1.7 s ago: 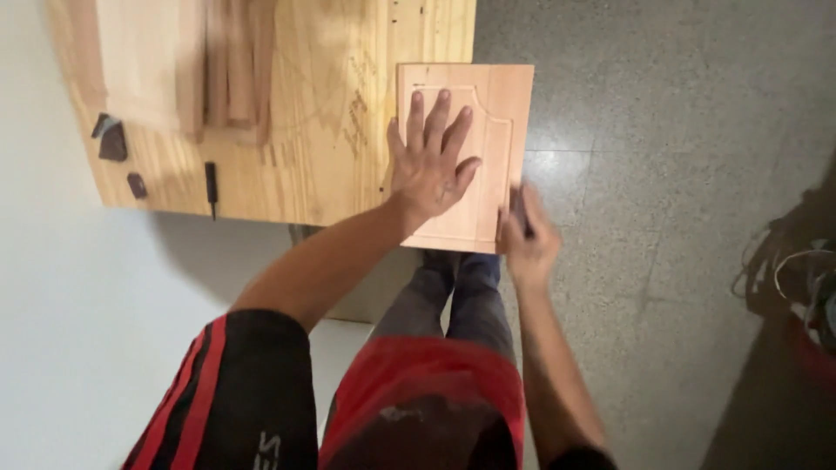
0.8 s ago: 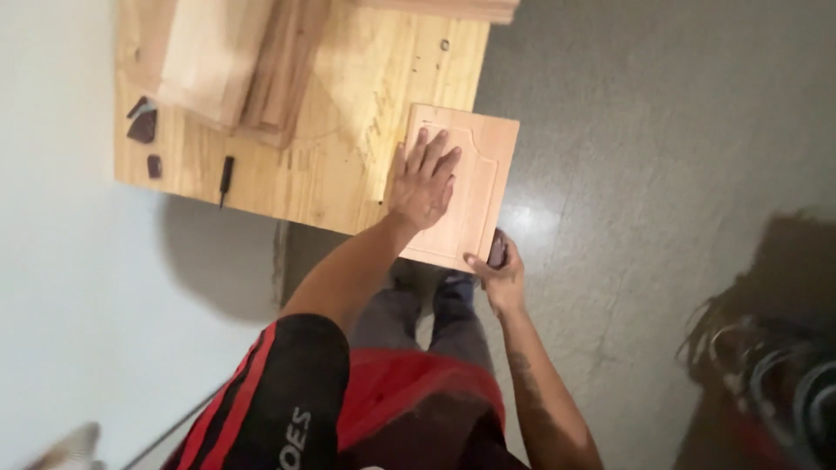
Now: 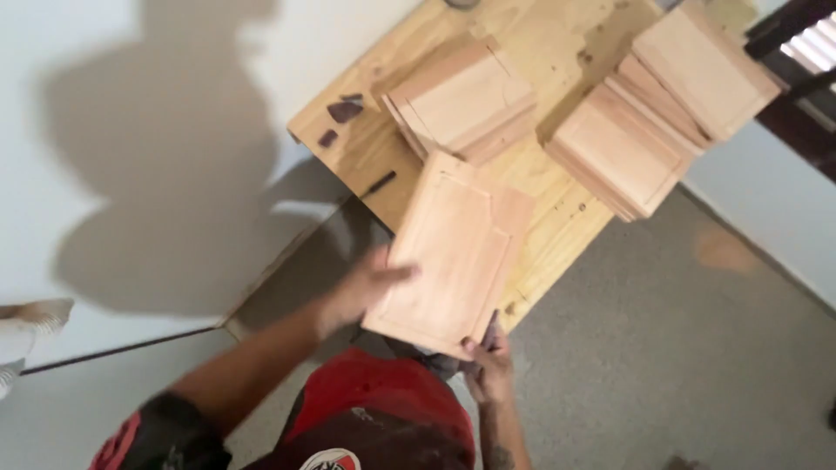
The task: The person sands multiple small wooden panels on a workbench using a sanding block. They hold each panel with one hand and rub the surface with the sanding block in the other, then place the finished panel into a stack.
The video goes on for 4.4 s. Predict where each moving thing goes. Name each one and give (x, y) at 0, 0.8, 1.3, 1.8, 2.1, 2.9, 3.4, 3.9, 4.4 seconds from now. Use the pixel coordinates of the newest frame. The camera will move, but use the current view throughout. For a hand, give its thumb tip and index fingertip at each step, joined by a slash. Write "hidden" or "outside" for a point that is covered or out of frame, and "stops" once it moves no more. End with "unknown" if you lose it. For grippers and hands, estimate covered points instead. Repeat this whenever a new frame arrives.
small wooden panel with routed groove: (451, 256) (340, 240) (448, 208) (465, 285) (520, 303) (427, 291) (465, 246) (435, 234) (483, 217)
dark sanding block: (490, 332) (420, 254) hidden hidden hidden (464, 226) (536, 258) (490, 222) (567, 223)
left hand: (419, 272)/(429, 258) (299, 278)/(303, 268) (392, 212)/(376, 206) (429, 234)/(441, 200) (462, 249)/(446, 264) (462, 337)/(492, 305) (426, 213)/(418, 219) (394, 218)/(386, 226) (442, 206)/(437, 212)
right hand: (464, 343)/(477, 302) (423, 238)/(431, 216) (420, 286)/(431, 293) (536, 357)/(569, 370) (473, 277)/(521, 254) (501, 316)/(484, 316) (544, 247)/(531, 248) (477, 229)/(494, 209) (559, 233)/(577, 216)

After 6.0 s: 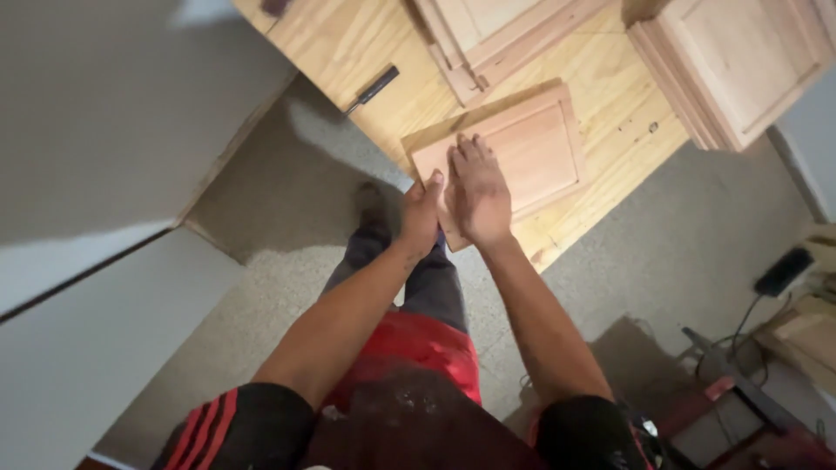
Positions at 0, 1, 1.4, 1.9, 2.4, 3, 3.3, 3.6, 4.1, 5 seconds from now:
small wooden panel with routed groove: (499, 163) (522, 163) (523, 159) (526, 171) (518, 175) (531, 176) (525, 180) (526, 180) (526, 183) (539, 180)
dark sanding block: (465, 163) (550, 134) (519, 133) (551, 133) (583, 133) (572, 198) (585, 215) hidden hidden (589, 279)
left hand: (443, 168)/(448, 171) (458, 169)/(461, 165) (446, 169)/(448, 161) (478, 210)/(466, 171) (474, 203)/(457, 166) (479, 193)/(466, 158) (473, 193)/(461, 160) (466, 194)/(456, 166) (470, 193)/(463, 165) (475, 192)/(457, 193)
right hand: (450, 179)/(451, 145) (553, 162)/(558, 125) (504, 148)/(513, 126) (468, 157)/(473, 132) (551, 128)/(566, 108) (544, 205)/(560, 180) (557, 219)/(577, 194) (453, 264)/(454, 232) (533, 258)/(558, 239) (563, 275)/(578, 260)

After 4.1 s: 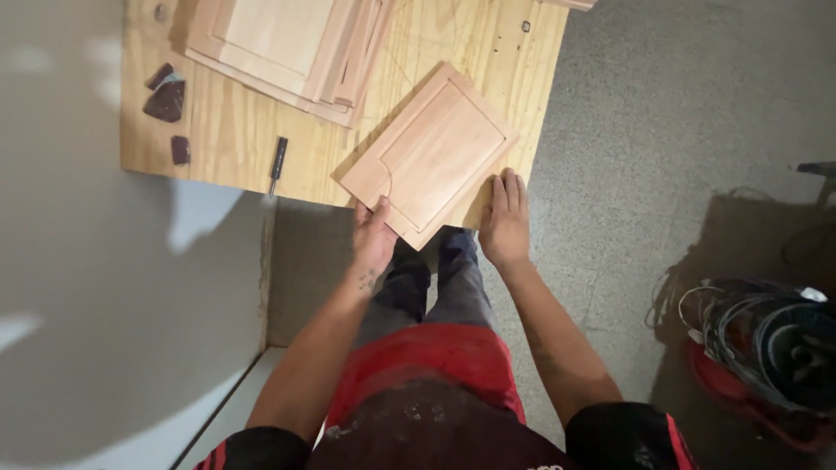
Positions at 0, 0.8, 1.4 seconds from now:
small wooden panel with routed groove: (428, 155) (435, 146) (438, 135)
dark sanding block: hidden (526, 198) (531, 125)
left hand: (384, 195)/(371, 177) (386, 191)/(379, 201) (471, 115)/(464, 98)
right hand: (489, 209)/(497, 179) (524, 207)/(526, 185) (522, 129)/(532, 134)

